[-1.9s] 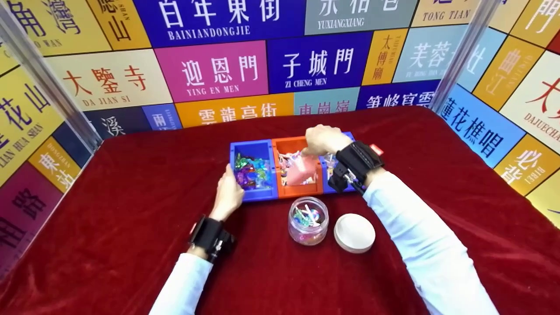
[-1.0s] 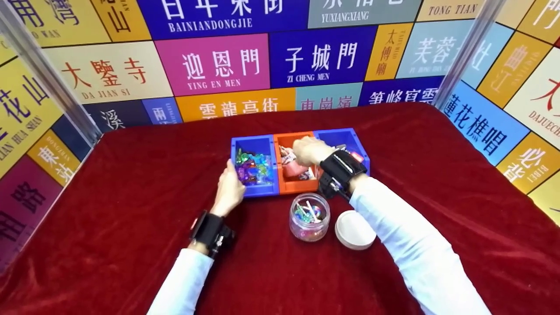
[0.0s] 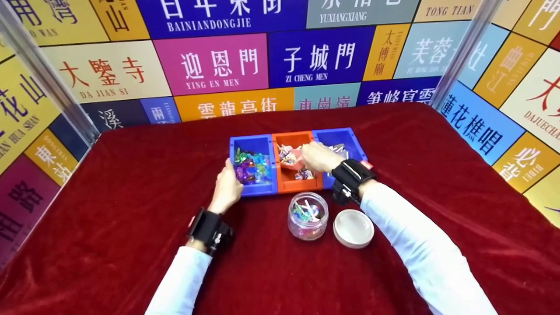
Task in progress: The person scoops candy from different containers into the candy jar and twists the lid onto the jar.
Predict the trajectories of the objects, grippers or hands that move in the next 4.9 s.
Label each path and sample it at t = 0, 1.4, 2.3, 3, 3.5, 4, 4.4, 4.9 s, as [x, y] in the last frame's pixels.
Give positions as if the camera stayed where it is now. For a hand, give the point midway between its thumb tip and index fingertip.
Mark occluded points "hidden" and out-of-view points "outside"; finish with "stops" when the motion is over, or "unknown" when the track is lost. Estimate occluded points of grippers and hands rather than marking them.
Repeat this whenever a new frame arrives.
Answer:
pink plastic scoop: [294, 160] [298, 155] [309, 149] [331, 171] [334, 196] stops
left hand: [239, 167] [240, 167] [240, 163] [278, 161] [308, 197] [312, 206] stops
right hand: [313, 159] [315, 153] [329, 153] [354, 176] [359, 196] [358, 196] stops

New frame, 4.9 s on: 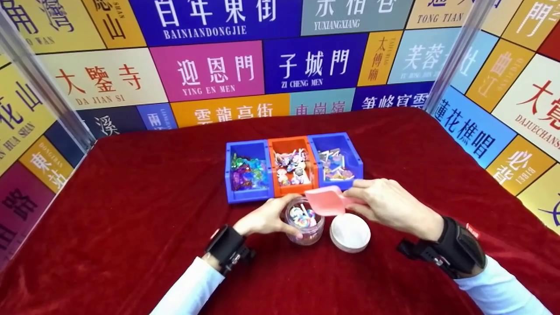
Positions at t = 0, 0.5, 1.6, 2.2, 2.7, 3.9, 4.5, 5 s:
pink plastic scoop: [329, 200] [329, 198] [346, 164] [343, 171] hidden [346, 166] [341, 169] [337, 169]
left hand: [308, 211] [308, 210] [233, 168] [233, 170] unknown
right hand: [349, 200] [353, 198] [363, 158] [352, 160] [343, 160] [362, 158] [359, 167] [355, 168]

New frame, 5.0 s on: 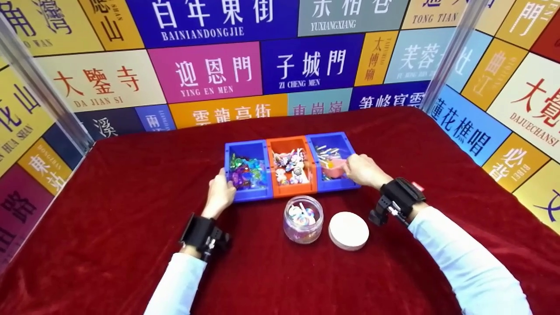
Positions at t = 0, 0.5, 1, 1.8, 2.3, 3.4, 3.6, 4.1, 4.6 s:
pink plastic scoop: [335, 168] [335, 164] [331, 161] [337, 158] [344, 157] [324, 190] [323, 197] stops
left hand: [232, 170] [234, 171] [233, 171] [233, 170] [242, 160] [300, 196] [304, 203] [306, 210] [306, 211]
right hand: [353, 166] [349, 166] [341, 163] [353, 162] [363, 164] [348, 189] [346, 194] stops

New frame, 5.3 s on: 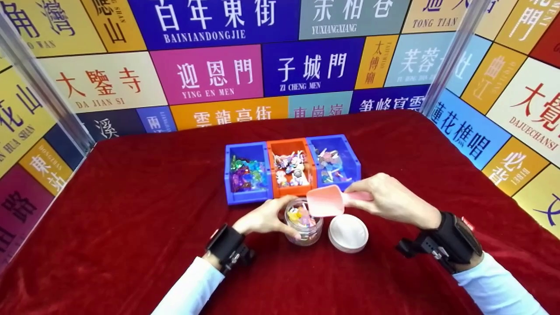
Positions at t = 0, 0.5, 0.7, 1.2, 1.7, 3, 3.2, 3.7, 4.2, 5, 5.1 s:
pink plastic scoop: [328, 200] [326, 195] [319, 199] [313, 186] [308, 167] [299, 175] [298, 174] stops
left hand: [306, 213] [306, 213] [306, 213] [300, 208] [251, 166] [233, 170] stops
right hand: [350, 198] [348, 195] [343, 198] [336, 186] [326, 164] [306, 166] [310, 165] stops

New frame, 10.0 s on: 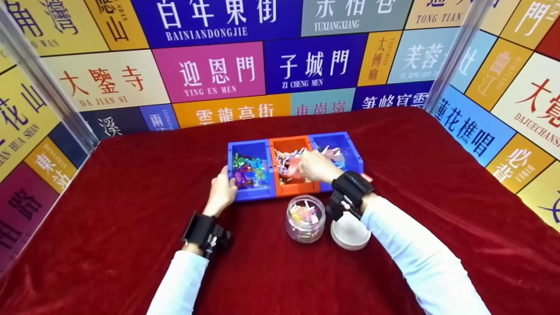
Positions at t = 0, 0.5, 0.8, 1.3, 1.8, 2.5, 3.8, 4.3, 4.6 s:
pink plastic scoop: [294, 167] [294, 165] [295, 167] [294, 166] [296, 166] [295, 163] [302, 159] [310, 160] [322, 172]
right hand: [307, 167] [310, 166] [308, 167] [308, 169] [307, 169] [307, 166] [321, 166] [331, 168] [343, 176]

